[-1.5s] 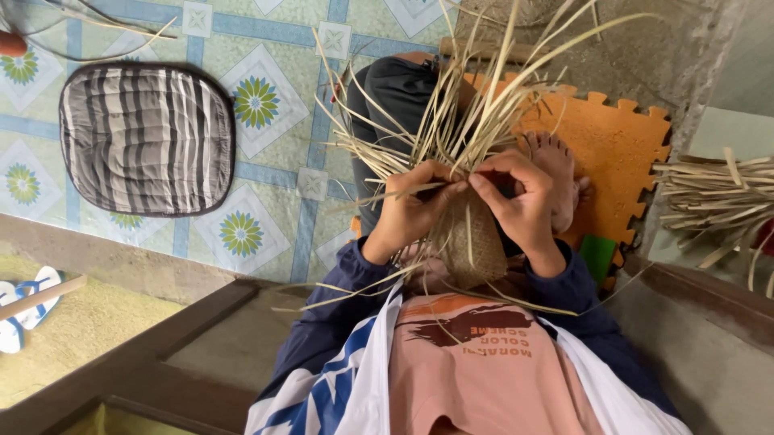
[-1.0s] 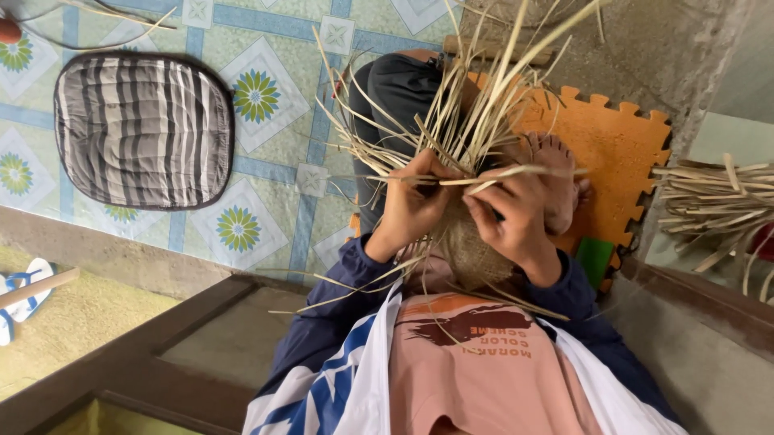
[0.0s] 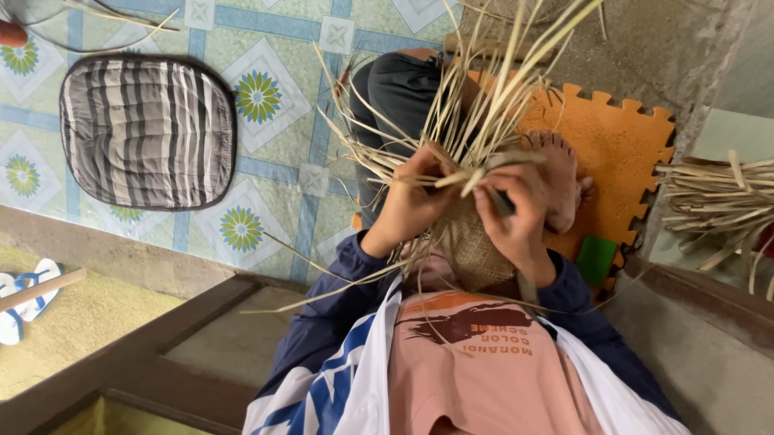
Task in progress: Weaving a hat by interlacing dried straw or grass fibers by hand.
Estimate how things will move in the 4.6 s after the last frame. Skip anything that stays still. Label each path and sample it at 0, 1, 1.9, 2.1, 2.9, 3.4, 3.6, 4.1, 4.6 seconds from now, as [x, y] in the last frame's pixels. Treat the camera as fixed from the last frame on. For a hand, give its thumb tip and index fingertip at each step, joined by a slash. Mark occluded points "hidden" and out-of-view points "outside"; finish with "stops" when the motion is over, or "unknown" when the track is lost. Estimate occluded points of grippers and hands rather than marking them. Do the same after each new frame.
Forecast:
partly woven straw hat with loose strands: [467, 227] [472, 224] [456, 226] [446, 225] [453, 214] [457, 215] [457, 216] [465, 216] [461, 221]
left hand: [466, 185]/[449, 175] [473, 188]/[456, 179] [463, 197]/[462, 166] [457, 193]/[449, 159] [453, 177]/[456, 169] [455, 173]/[462, 164] [463, 181]/[461, 164] [457, 175]/[457, 167] [462, 173]/[456, 169]
right hand: [475, 182]/[476, 183] [488, 179]/[488, 188] [562, 190]/[633, 109] [494, 226]/[510, 211] [465, 176]/[464, 165] [474, 174]/[469, 168] [477, 168]/[468, 165] [471, 156]/[475, 156] [469, 185]/[469, 188]

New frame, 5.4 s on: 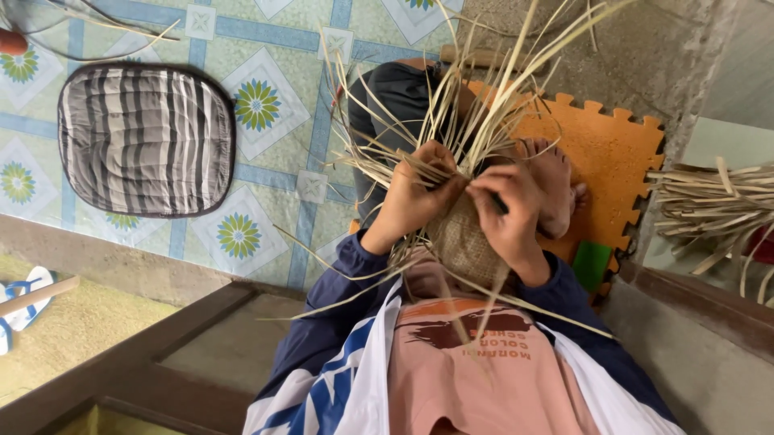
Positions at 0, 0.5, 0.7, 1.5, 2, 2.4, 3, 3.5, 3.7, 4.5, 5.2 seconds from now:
partly woven straw hat with loose strands: [462, 227] [468, 235] [452, 234] [458, 224] [461, 223] [462, 224] [458, 228] [469, 231] [459, 228] [445, 227] [454, 225]
left hand: [461, 181]/[455, 172] [479, 198]/[468, 184] [454, 201]/[448, 186] [463, 190]/[465, 176] [463, 186]/[467, 178] [461, 188]/[458, 181] [468, 186]/[465, 179] [512, 201]/[505, 172] [477, 183]/[463, 157] [453, 192]/[442, 175] [456, 193]/[457, 185]
right hand: [470, 181]/[469, 183] [483, 205]/[504, 192] [460, 210]/[475, 201] [474, 194]/[479, 178] [480, 186]/[483, 175] [472, 177]/[477, 177] [459, 202]/[459, 202] [512, 191]/[524, 183] [469, 184]/[478, 178] [458, 181]/[464, 178] [466, 190]/[467, 192]

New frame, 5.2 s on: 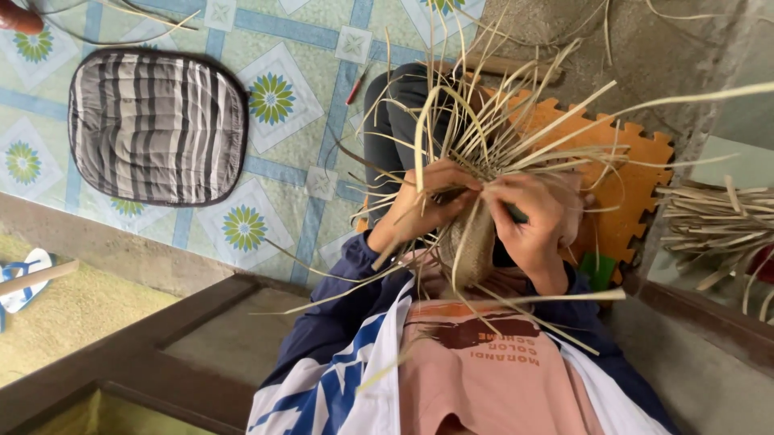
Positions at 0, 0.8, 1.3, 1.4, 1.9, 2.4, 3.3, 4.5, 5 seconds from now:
left hand: [473, 195]/[474, 188] [468, 195]/[471, 186] [477, 193]/[477, 184] [477, 193]/[475, 183] [476, 188]/[470, 184] [474, 188]/[477, 179] [476, 192]/[473, 183] [477, 177]/[472, 177] [483, 185]/[475, 182]
right hand: [482, 193]/[483, 195] [487, 194]/[493, 191] [487, 197]/[499, 193] [485, 189]/[500, 186] [482, 194]/[478, 195] [477, 197]/[474, 199] [479, 199]/[480, 194] [479, 204]/[487, 182] [514, 205]/[510, 196]

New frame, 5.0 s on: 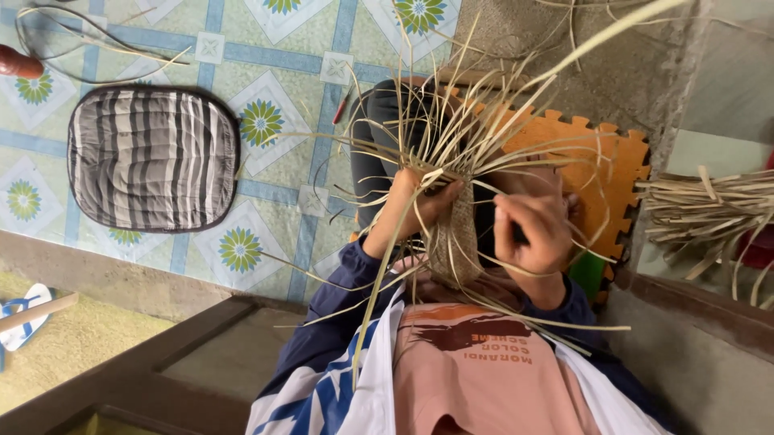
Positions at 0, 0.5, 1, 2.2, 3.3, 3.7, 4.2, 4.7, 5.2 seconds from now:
right hand: [497, 204]/[493, 196] [463, 307]/[453, 286] [482, 201]/[480, 193] [465, 189]/[470, 180] [472, 178]/[474, 177] [471, 179]/[476, 177] [473, 182]/[475, 174] [469, 198]/[486, 197] [476, 186]/[492, 175]

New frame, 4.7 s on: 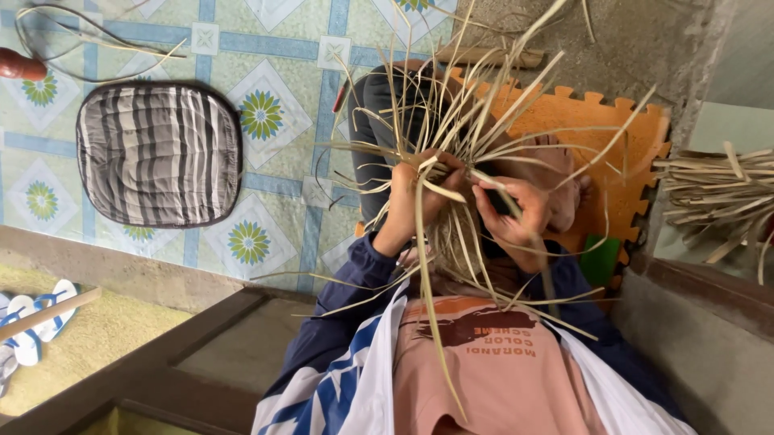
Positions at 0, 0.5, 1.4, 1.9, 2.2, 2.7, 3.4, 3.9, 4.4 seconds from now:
partly woven straw hat with loose strands: [456, 217] [457, 218] [453, 211] [449, 216] [426, 198] [435, 187] [438, 186] [440, 187] [427, 195]
left hand: [461, 173]/[459, 164] [467, 177]/[463, 163] [457, 168]/[456, 162] [455, 169]/[456, 165] [370, 118]/[389, 131] [397, 165]/[353, 133] [404, 249]/[395, 221] [461, 164]/[436, 137] [435, 169]/[425, 166]
right hand: [472, 186]/[490, 184] [479, 174]/[496, 161] [463, 259]/[457, 241] [470, 210]/[480, 196] [394, 270]/[391, 234] [413, 227]/[418, 222] [404, 222]/[408, 205] [388, 228]/[399, 221] [390, 255]/[397, 239]

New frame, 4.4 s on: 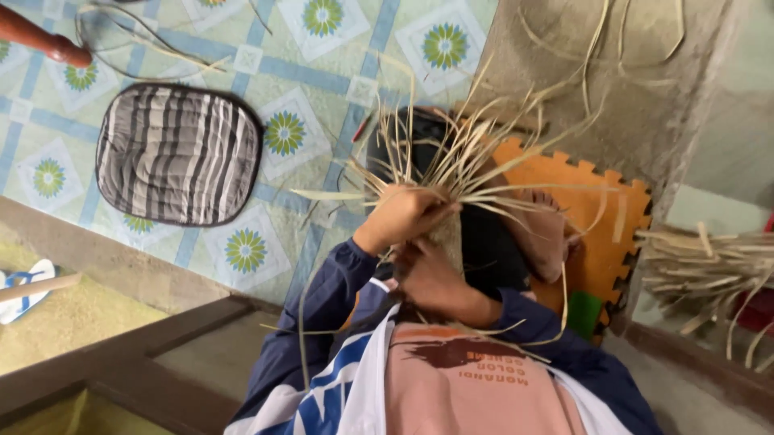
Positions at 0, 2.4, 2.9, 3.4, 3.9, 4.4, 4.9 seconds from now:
partly woven straw hat with loose strands: [439, 232] [469, 260] [477, 271] [481, 272] [479, 279] stops
left hand: [452, 208]/[443, 204] [474, 217]/[477, 228] [477, 234]/[477, 235] [475, 231]/[474, 233] [477, 233]/[476, 233] [480, 231]/[478, 230] [476, 228]/[474, 226]
right hand: [394, 284]/[402, 271] [515, 254]/[520, 241] [498, 221]/[498, 218] [497, 230]/[499, 227] [482, 254]/[482, 254] [489, 246]/[502, 229] [489, 244]/[476, 232]

